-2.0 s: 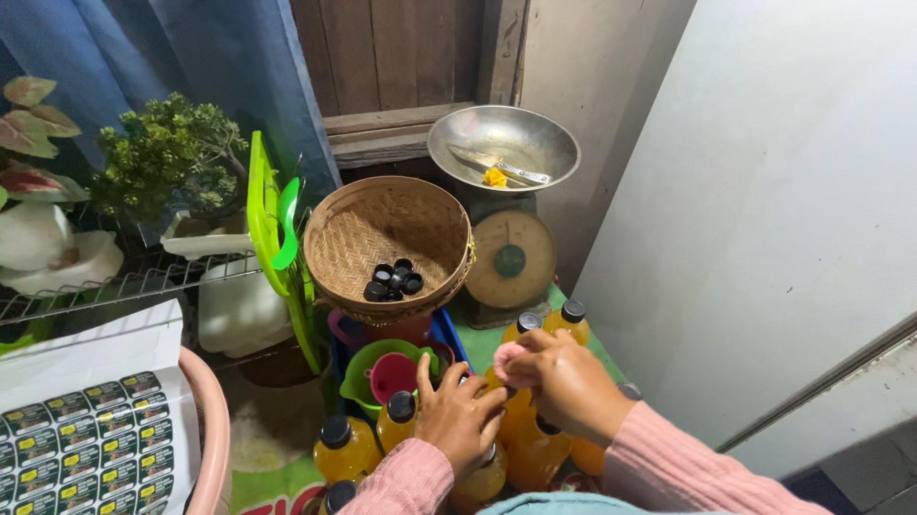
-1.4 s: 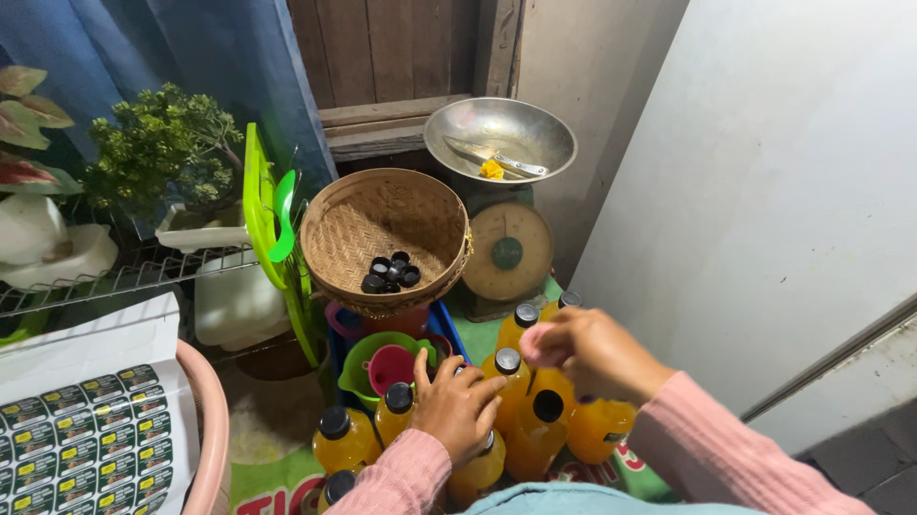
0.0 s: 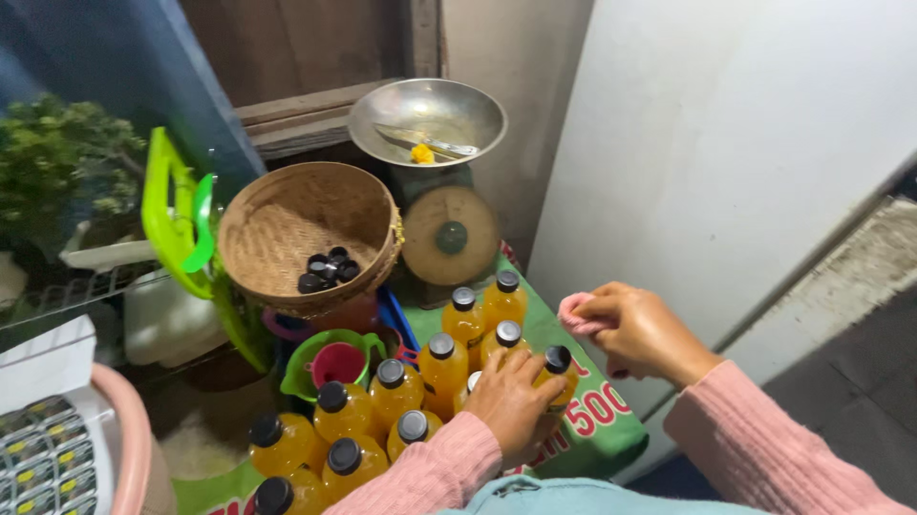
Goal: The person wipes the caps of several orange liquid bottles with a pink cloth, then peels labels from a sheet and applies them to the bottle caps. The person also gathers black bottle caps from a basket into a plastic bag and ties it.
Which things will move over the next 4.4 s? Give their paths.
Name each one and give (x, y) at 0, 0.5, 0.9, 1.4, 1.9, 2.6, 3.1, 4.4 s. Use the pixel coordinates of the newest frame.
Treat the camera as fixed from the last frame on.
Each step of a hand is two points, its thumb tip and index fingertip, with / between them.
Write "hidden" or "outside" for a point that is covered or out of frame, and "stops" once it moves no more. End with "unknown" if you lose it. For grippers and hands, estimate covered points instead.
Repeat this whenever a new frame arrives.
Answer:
pink cloth: (579, 315) (565, 361) (556, 360) (589, 325) (533, 279) (516, 282) (514, 286) (498, 299)
left hand: (553, 426)/(562, 383) (532, 444)/(542, 402) (550, 434)/(562, 395) (550, 391)/(536, 384) (511, 326)/(485, 298) (513, 312)/(499, 299) (508, 306)/(497, 298) (486, 330)/(463, 300)
right hand: (591, 328)/(577, 320) (591, 386)/(559, 372) (588, 384)/(556, 369) (599, 337)/(589, 330) (543, 297)/(530, 283) (536, 304)/(515, 296) (539, 308)/(509, 293) (530, 313)/(498, 309)

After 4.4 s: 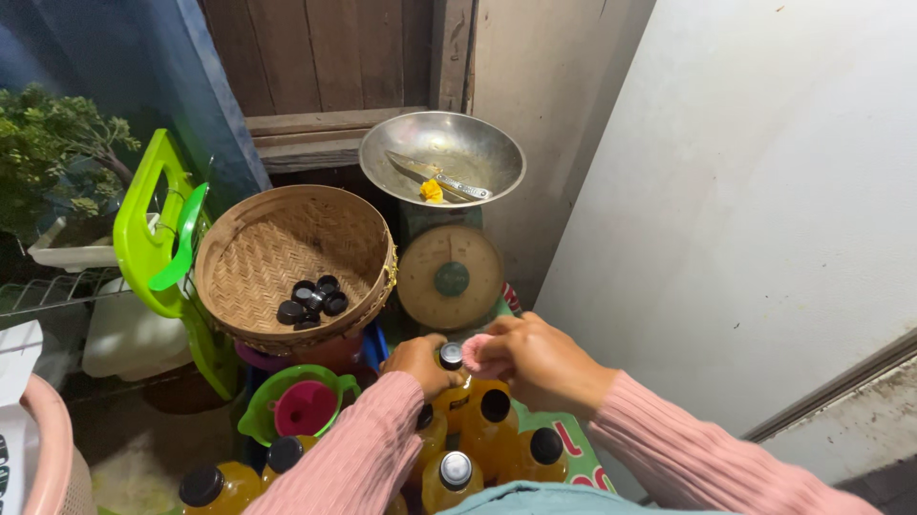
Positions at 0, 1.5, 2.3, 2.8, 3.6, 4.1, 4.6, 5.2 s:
pink cloth: (480, 355) (493, 417) (497, 375) (497, 382) (520, 391) (550, 435) (552, 414) (469, 462)
left hand: (465, 382)/(447, 342) (491, 416)/(487, 389) (490, 427)/(490, 393) (490, 428)/(488, 394) (494, 430)/(486, 397) (497, 432)/(490, 392) (492, 428)/(483, 387) (459, 493)/(468, 435)
right hand: (514, 376)/(478, 367) (529, 441)/(502, 433) (518, 402)/(493, 379) (523, 409)/(489, 382) (532, 402)/(516, 383) (576, 462)/(553, 443) (568, 445)/(548, 412) (490, 491)/(460, 469)

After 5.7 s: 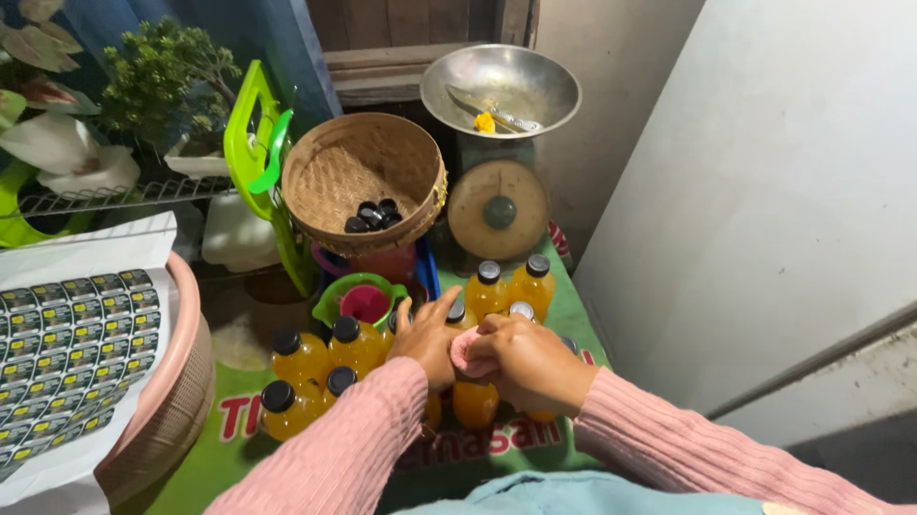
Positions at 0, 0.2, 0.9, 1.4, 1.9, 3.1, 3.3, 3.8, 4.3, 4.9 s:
pink cloth: (468, 352) (469, 372) (452, 351) (458, 349) (460, 334) (399, 345) (387, 368) (377, 380) (394, 375) (370, 328)
left hand: (473, 365)/(481, 337) (473, 362)/(474, 338) (474, 368)/(469, 334) (459, 368)/(460, 341) (464, 379)/(459, 337) (403, 385)/(413, 323) (394, 378)/(395, 355) (400, 374)/(399, 349) (398, 378)/(399, 354) (392, 371)/(377, 325)
right hand: (484, 375)/(470, 366) (492, 395)/(480, 384) (475, 380)/(448, 351) (469, 375)/(457, 349) (459, 366)/(458, 334) (404, 373)/(408, 350) (406, 398)/(392, 375) (394, 407)/(386, 387) (419, 390)/(399, 376) (390, 352)/(381, 344)

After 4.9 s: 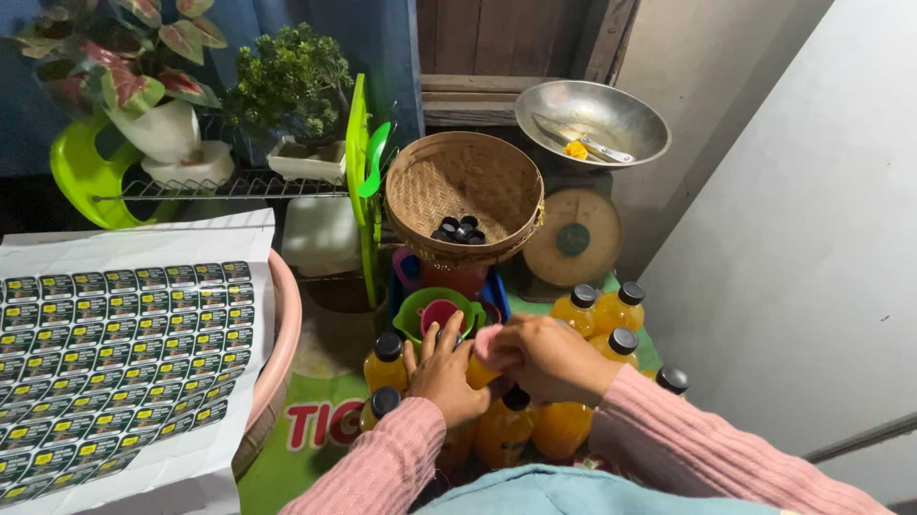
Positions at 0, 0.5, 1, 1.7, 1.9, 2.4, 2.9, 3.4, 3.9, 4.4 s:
pink cloth: (490, 345) (443, 320) (447, 346) (461, 366) (451, 374) (462, 390) (420, 343) (380, 402) (394, 339) (384, 341)
left hand: (499, 392)/(476, 343) (476, 381)/(424, 328) (477, 395)/(423, 324) (453, 408)/(429, 337) (454, 393)/(432, 326) (462, 392)/(429, 333) (384, 408)/(359, 333) (415, 414)/(390, 379) (378, 409)/(365, 367) (398, 359)/(396, 346)
right hand: (511, 370)/(502, 361) (449, 346)/(437, 330) (461, 370)/(456, 359) (486, 387)/(473, 382) (480, 403)/(455, 394) (491, 406)/(475, 404) (441, 371)/(435, 360) (416, 414)/(381, 407) (418, 366)/(422, 356) (414, 358)/(384, 359)

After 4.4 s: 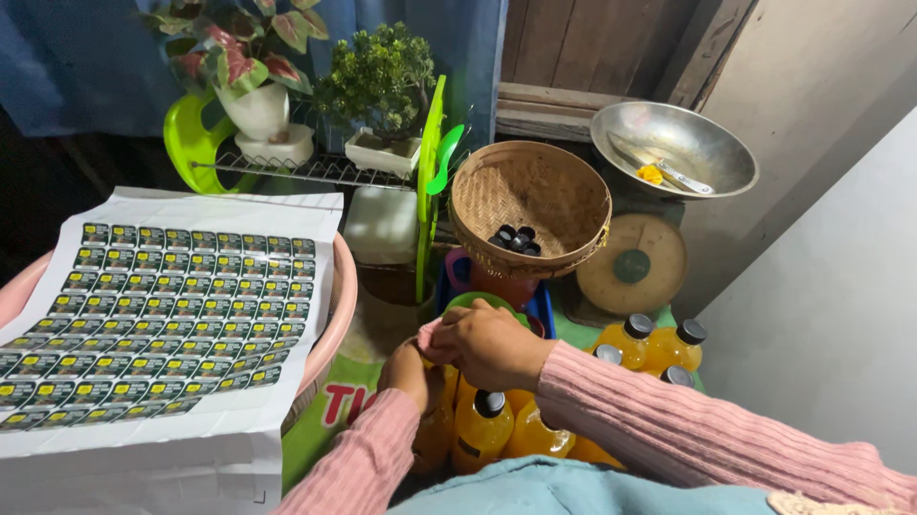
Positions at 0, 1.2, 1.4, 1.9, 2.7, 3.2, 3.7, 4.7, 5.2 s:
pink cloth: (433, 340) (439, 342) (451, 345) (494, 355) (508, 366) (534, 372) stops
left hand: (441, 360)/(441, 346) (437, 343)/(441, 343) (429, 338)/(438, 343) (461, 354)/(432, 314) (458, 372)/(457, 350) (253, 369)/(245, 348) (136, 346)/(128, 338) (199, 403)/(199, 350) (180, 404)/(218, 379)
right hand: (461, 362)/(432, 358) (461, 369)/(442, 362) (473, 366)/(471, 365) (505, 388)/(505, 376) (527, 420)/(510, 401) (413, 443)/(409, 423) (270, 434)/(286, 394) (358, 301)/(352, 290) (365, 325)/(355, 316)

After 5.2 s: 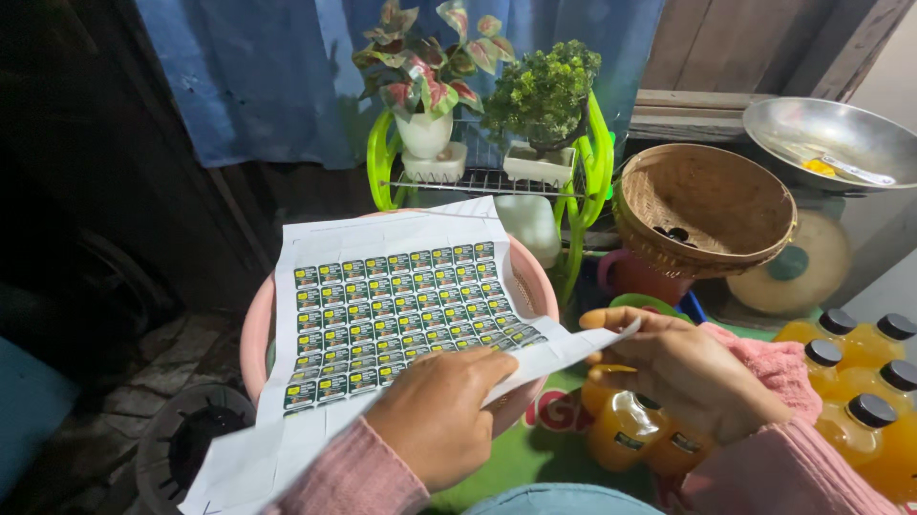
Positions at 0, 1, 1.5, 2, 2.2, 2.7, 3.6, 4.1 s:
sheet of labels: (401, 329) (396, 324) (394, 317) (400, 310) (401, 308) (403, 306) (421, 318) (440, 331)
left hand: (499, 403)/(516, 381) (522, 390)/(525, 369) (481, 360)/(484, 313) (391, 359)/(444, 310) (346, 370)/(398, 317) (405, 335)/(395, 314) (453, 380)/(459, 363) (434, 366)/(386, 314)
right hand: (608, 331)/(584, 323) (569, 351)/(561, 317) (573, 292)/(557, 274) (550, 318)/(533, 309) (560, 314)/(544, 311) (580, 312)/(558, 295) (647, 265)/(600, 285) (619, 295)/(603, 271)

